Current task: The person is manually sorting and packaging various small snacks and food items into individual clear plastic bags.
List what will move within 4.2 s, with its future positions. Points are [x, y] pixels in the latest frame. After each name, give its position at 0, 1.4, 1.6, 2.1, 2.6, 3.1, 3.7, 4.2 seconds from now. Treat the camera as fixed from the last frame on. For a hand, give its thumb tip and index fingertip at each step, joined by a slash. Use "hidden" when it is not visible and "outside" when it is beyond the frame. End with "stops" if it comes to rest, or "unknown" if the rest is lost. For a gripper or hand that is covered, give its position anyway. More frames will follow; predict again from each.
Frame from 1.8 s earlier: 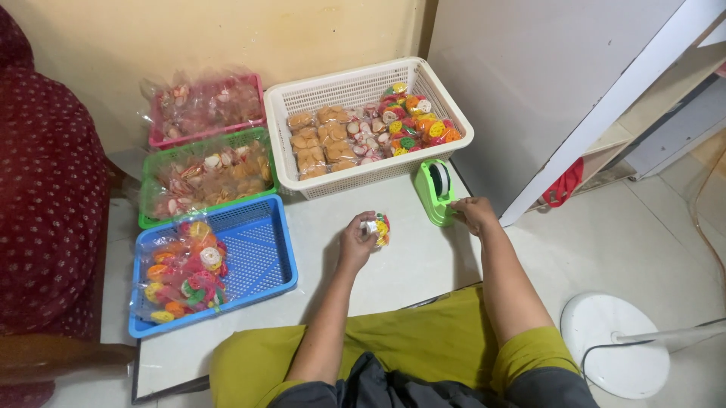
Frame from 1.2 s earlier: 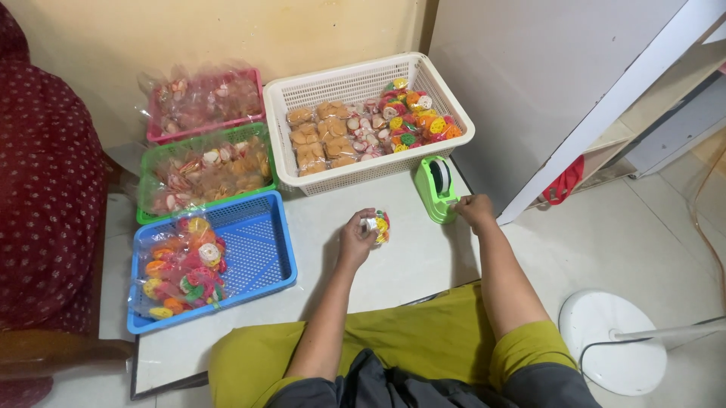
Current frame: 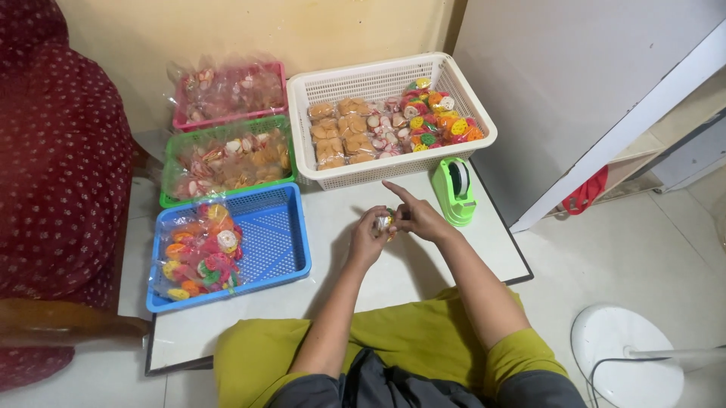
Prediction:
clear bag of yellow, white and orange crackers: [385, 223] [381, 220] [382, 218] [379, 220] [372, 210] [359, 218] [362, 219] [391, 203]
left hand: [391, 231]/[388, 216] [382, 230]/[382, 212] [384, 228]/[381, 210] [373, 215]/[375, 208] [359, 208]/[361, 205] [358, 212]/[363, 219] [360, 216]/[366, 225] [394, 216]/[385, 207]
right hand: [391, 231]/[384, 184] [382, 221]/[392, 182] [379, 217]/[392, 182] [383, 211]/[382, 197] [380, 216]/[375, 200] [367, 211]/[364, 213] [374, 210]/[370, 219] [394, 195]/[390, 202]

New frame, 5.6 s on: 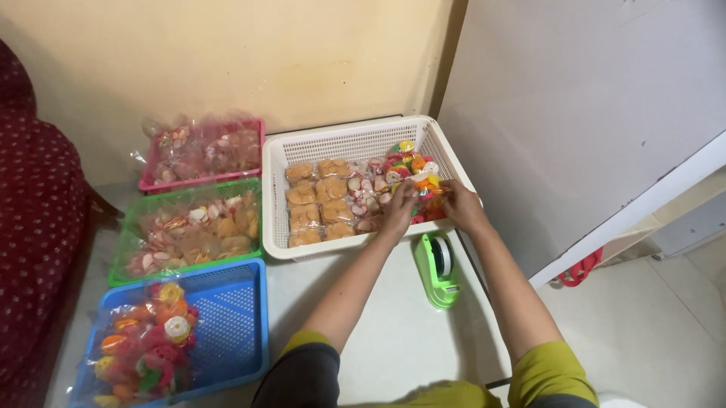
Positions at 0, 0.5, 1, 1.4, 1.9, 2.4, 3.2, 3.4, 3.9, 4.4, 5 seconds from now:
clear bag of yellow, white and orange crackers: [429, 193] [407, 210] [465, 152] stops
clear bag of red and green crackers: [154, 369] [154, 369] [154, 369] [154, 369] [154, 369] [120, 338] [130, 348] [188, 332] [335, 287] [358, 270] [358, 273]
left hand: [418, 193]/[411, 180] [402, 205]/[407, 201] [357, 220]/[362, 210] [290, 226]/[295, 216] [212, 252]/[218, 244] [205, 261]/[213, 256] [239, 247]/[240, 243] [273, 242]/[275, 238] [354, 243]/[355, 240] [375, 271]/[359, 232] [379, 278]/[373, 256]
right hand: [444, 204]/[441, 186] [411, 209]/[414, 198] [379, 213]/[376, 206] [359, 218]/[358, 214] [306, 230]/[306, 226] [228, 296]/[218, 288] [262, 269]/[267, 264] [299, 273]/[298, 265] [369, 260]/[367, 258] [381, 249]/[379, 249] [390, 265]/[384, 257]

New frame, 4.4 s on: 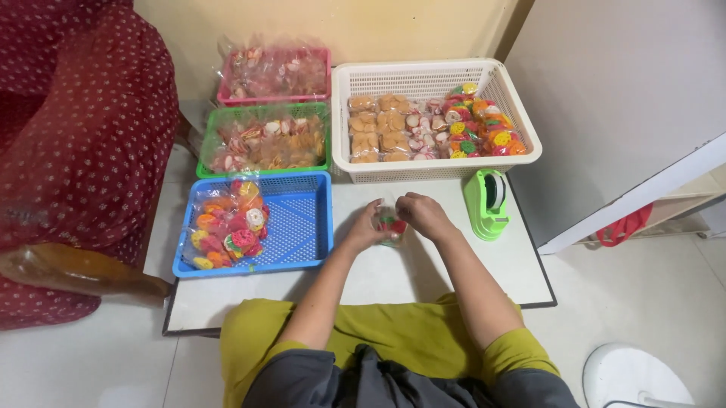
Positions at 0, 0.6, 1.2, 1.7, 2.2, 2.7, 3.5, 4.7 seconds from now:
left hand: [395, 238]/[379, 200] [398, 246]/[392, 224] [399, 234]/[392, 214] [386, 219]/[384, 212] [383, 217]/[386, 214] [382, 215]/[384, 212] [376, 215]/[374, 213] [376, 222]/[377, 227]
right hand: [403, 214]/[402, 214] [412, 230]/[407, 222] [414, 216]/[411, 214] [416, 217]/[412, 208] [414, 216]/[413, 202] [411, 210]/[410, 205] [409, 209]/[411, 205] [414, 218]/[411, 214]

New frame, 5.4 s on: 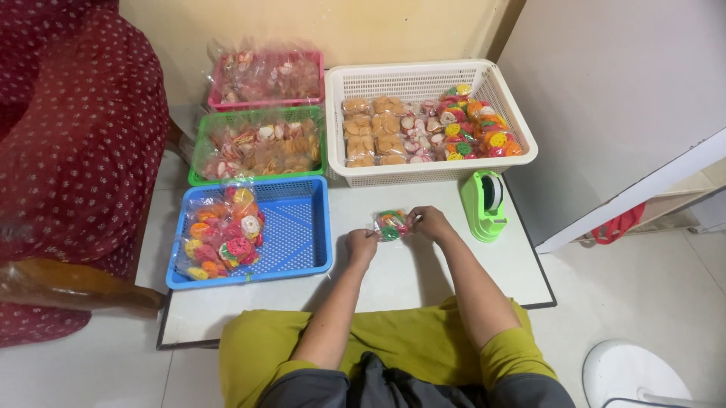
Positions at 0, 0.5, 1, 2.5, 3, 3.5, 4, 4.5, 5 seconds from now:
clear bag of red and green crackers: [391, 226] [395, 227] [401, 228] [400, 235] [404, 235] [405, 236] [405, 237] stops
left hand: [375, 235]/[376, 237] [376, 233]/[378, 237] [381, 228]/[383, 231] [388, 227]/[388, 231] [389, 226]/[390, 230] [393, 224]/[391, 216] [391, 225]/[389, 219] [395, 228]/[398, 227] [400, 242]/[402, 234]
right hand: [412, 227]/[407, 224] [415, 226]/[416, 214] [422, 220]/[422, 205] [409, 220]/[405, 203] [411, 229]/[402, 213] [412, 227]/[403, 208] [413, 227]/[404, 217] [418, 234]/[408, 223] [418, 233]/[413, 227]

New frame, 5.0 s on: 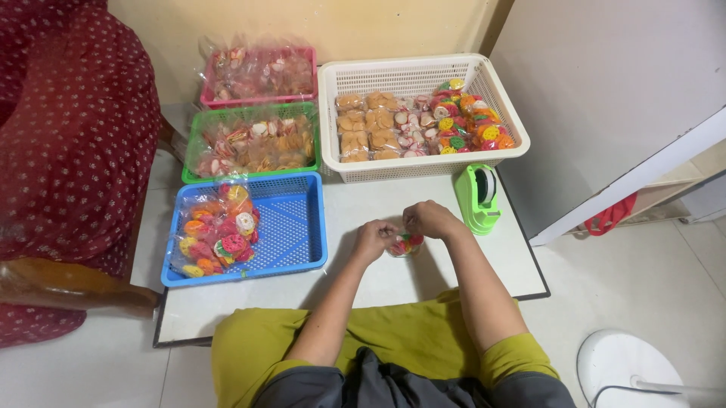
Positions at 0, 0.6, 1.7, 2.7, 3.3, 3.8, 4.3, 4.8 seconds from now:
clear bag of red and green crackers: [404, 239] [391, 225] [397, 225] [396, 227] [394, 228] [396, 228] [399, 230] [398, 234]
left hand: [394, 241]/[396, 233] [386, 234]/[385, 227] [391, 226]/[390, 222] [392, 225]/[392, 217] [388, 230]/[387, 218] [392, 222]/[392, 219] [396, 223]/[395, 221] [399, 224]/[397, 220]
right hand: [412, 232]/[407, 226] [402, 225]/[394, 221] [407, 220]/[397, 205] [402, 224]/[398, 200] [403, 225]/[398, 202] [403, 225]/[400, 199] [406, 210]/[413, 203] [407, 208]/[402, 205]

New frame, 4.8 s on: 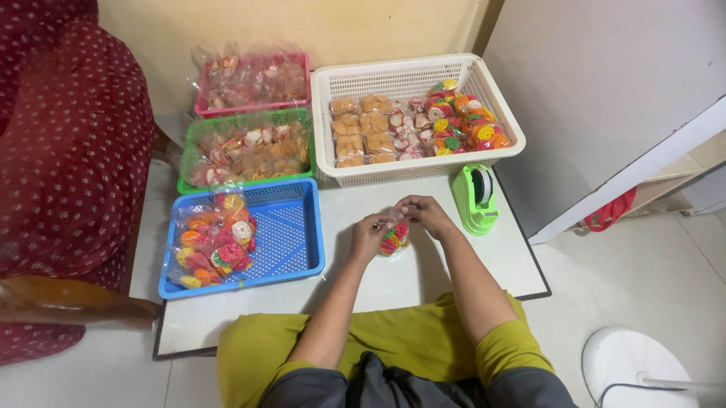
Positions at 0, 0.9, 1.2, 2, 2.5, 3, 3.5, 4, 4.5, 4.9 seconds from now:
right hand: [401, 210]/[397, 207] [395, 217]/[391, 214] [391, 224]/[392, 218] [391, 218]/[394, 219] [389, 222]/[391, 219] [391, 214]/[393, 213] [393, 226]/[392, 216] stops

